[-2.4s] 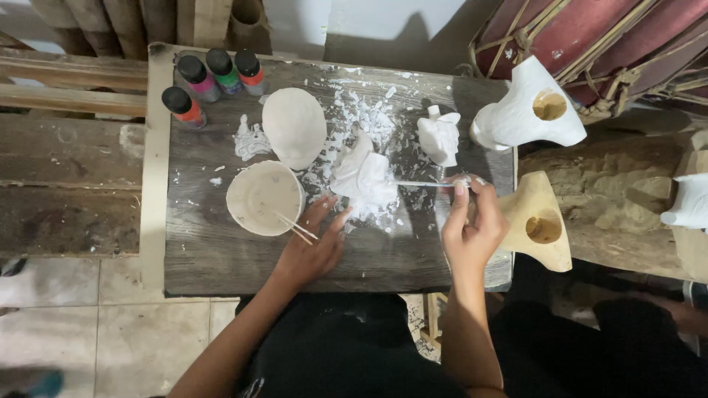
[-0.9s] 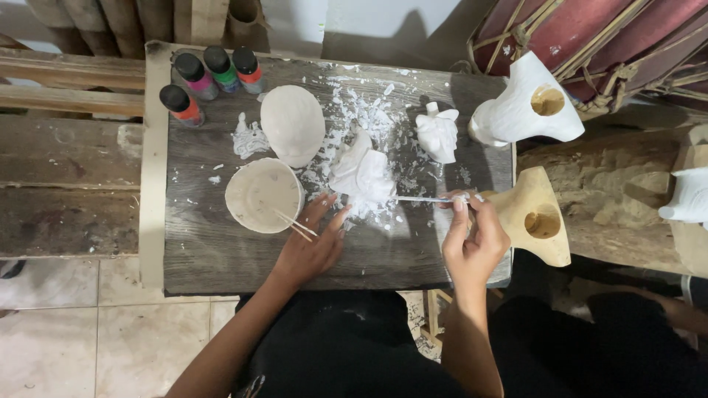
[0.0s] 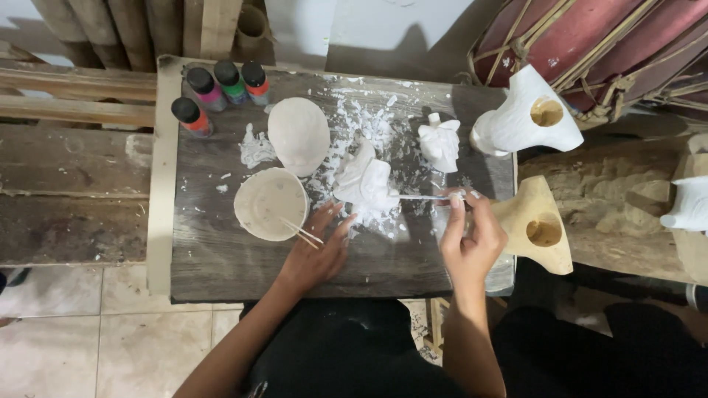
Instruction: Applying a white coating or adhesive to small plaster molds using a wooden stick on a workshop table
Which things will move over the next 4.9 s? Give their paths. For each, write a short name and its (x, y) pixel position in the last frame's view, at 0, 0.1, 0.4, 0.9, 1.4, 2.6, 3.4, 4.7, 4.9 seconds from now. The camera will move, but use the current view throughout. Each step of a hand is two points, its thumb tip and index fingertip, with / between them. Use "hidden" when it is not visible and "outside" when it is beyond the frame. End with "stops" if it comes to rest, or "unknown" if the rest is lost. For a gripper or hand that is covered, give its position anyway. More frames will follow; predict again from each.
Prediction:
thin white-coated applicator stick: (427, 197) (429, 198) (427, 198) (432, 200) (433, 202) (334, 173) (296, 179) (382, 167) (386, 166)
left hand: (343, 240)/(355, 215) (343, 238)/(354, 214) (343, 238)/(354, 215) (348, 237)/(358, 213) (356, 234)/(354, 206) (341, 246)/(353, 221) (351, 237)/(357, 221) (343, 236)/(354, 217) (343, 236)/(353, 218)
right hand: (455, 199)/(452, 200) (458, 200)/(456, 202) (454, 198)/(449, 199) (459, 198)/(453, 199) (462, 203)/(459, 205) (366, 170)/(354, 164) (323, 169)/(313, 176) (420, 153)/(415, 152) (427, 153)/(425, 151)

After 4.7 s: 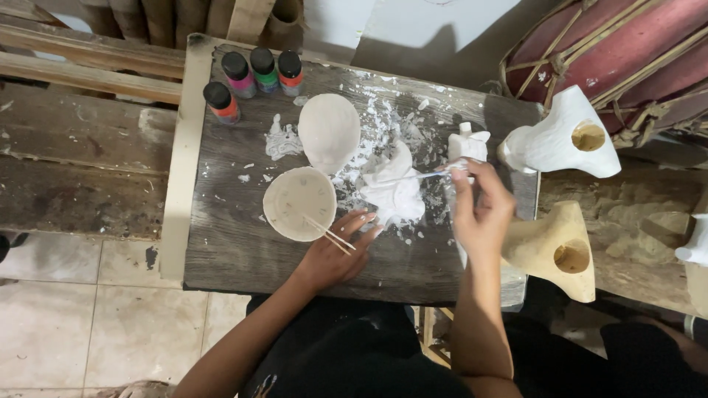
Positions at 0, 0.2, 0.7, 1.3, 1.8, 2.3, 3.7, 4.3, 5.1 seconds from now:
thin white-coated applicator stick: (415, 178) (419, 178) (407, 181) (405, 182) (409, 188) (432, 190) (451, 201) (456, 185) (335, 191)
left hand: (365, 242)/(379, 225) (365, 242)/(379, 226) (366, 243)/(382, 227) (368, 243)/(381, 229) (367, 243)/(382, 229) (367, 245)/(382, 229) (390, 232)/(373, 224) (382, 231)/(369, 226) (378, 231)/(369, 226)
right hand: (457, 168)/(452, 167) (464, 170)/(462, 167) (447, 175)/(441, 173) (439, 176)/(433, 173) (442, 182)/(437, 180) (461, 186)/(461, 183) (489, 202)/(485, 199) (494, 186)/(489, 185) (336, 189)/(332, 187)

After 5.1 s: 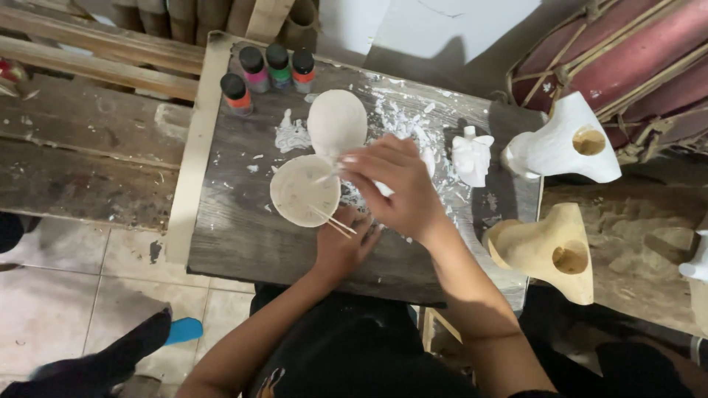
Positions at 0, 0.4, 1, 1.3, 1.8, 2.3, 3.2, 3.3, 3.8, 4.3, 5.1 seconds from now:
thin white-coated applicator stick: (338, 172) (309, 170) (433, 179) (474, 187) (467, 186) (462, 188) (472, 187) (472, 187) (466, 202) (476, 166) (478, 175)
right hand: (340, 171)/(336, 169) (307, 170)/(315, 177) (489, 170)/(485, 167) (529, 194)/(522, 192) (510, 202)/(505, 196) (502, 200)/(495, 195) (510, 203)/(504, 196) (510, 202)/(504, 195) (501, 209)/(492, 204) (509, 175)/(499, 173) (517, 187)/(507, 182)

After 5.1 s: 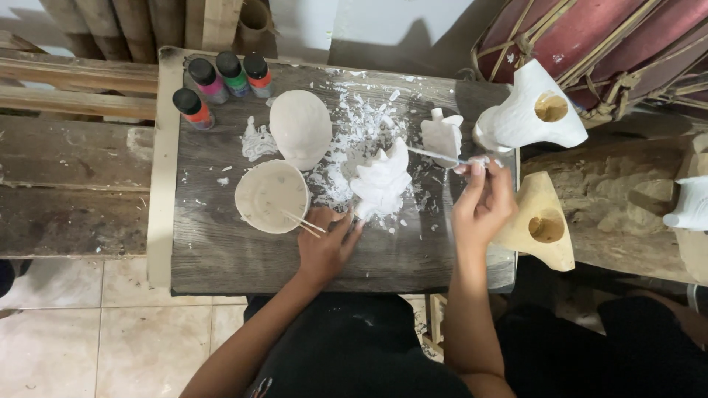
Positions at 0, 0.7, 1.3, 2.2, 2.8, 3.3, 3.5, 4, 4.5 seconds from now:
thin white-coated applicator stick: (446, 158) (440, 147) (426, 200) (427, 210) (416, 186) (425, 191) (427, 203) (430, 219) (431, 207)
left hand: (361, 220)/(353, 211) (362, 221)/(353, 212) (362, 221)/(351, 216) (363, 219)/(350, 213) (363, 223)/(349, 217) (360, 227)/(354, 218) (358, 237)/(355, 230) (355, 220)/(356, 230) (360, 212)/(360, 217)
right hand: (484, 164)/(475, 161) (472, 148)/(462, 149) (461, 208)/(451, 207) (469, 225)/(469, 221) (457, 199)/(453, 197) (455, 206)/(451, 206) (460, 225)/(456, 225) (459, 243)/(455, 244) (462, 223)/(460, 224)

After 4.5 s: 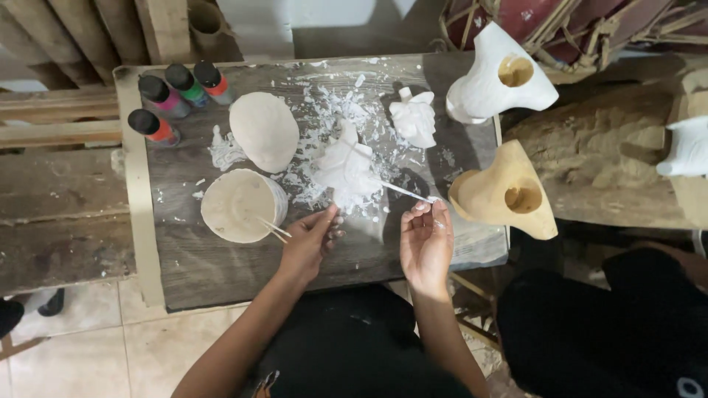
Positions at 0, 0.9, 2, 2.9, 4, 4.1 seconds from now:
thin white-coated applicator stick: (405, 192) (408, 183) (407, 174) (399, 167) (391, 173) (390, 173)
left hand: (336, 206)/(339, 211) (337, 205)/(338, 216) (336, 199)/(341, 211) (325, 199)/(333, 210) (335, 205)/(320, 204) (332, 207)/(318, 204)
right hand: (438, 204)/(435, 205) (439, 189)/(438, 187) (441, 180)/(440, 180) (434, 172)/(433, 170) (426, 172)/(422, 173) (425, 172)/(421, 172)

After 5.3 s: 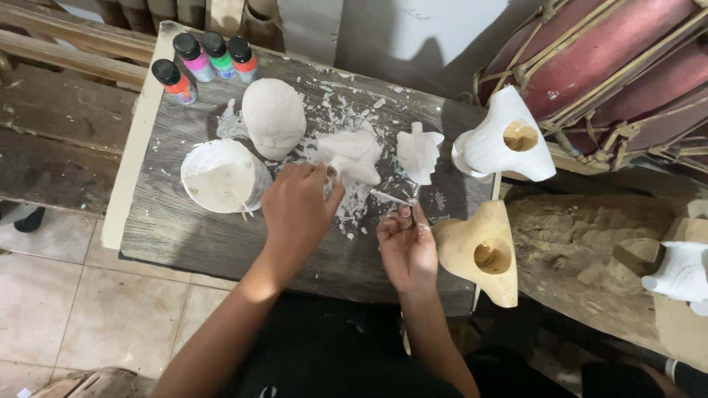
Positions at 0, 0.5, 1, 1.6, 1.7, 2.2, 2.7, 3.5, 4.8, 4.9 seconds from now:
thin white-coated applicator stick: (392, 199) (408, 202) (405, 203) (394, 208) (392, 209) (385, 213) (383, 216) (388, 243) (369, 174) (445, 163)
white carved head with pointed crown: (351, 155) (373, 143) (382, 99) (358, 128) (355, 127) (347, 128) stops
left hand: (339, 178)/(325, 175) (354, 138)/(339, 142) (363, 89)/(352, 97) (345, 160)/(338, 161) (341, 163)/(331, 162) (333, 169)/(322, 181) (333, 174)/(318, 186) (383, 196)/(382, 192) (328, 229)/(336, 215) (328, 224)/(338, 209)
right hand: (415, 206)/(411, 204) (414, 211)/(416, 215) (415, 210)/(413, 219) (407, 219)/(411, 226) (405, 221)/(408, 222) (403, 228)/(402, 226) (398, 227)/(398, 231) (403, 254)/(407, 254) (359, 182)/(361, 184) (441, 175)/(443, 177)

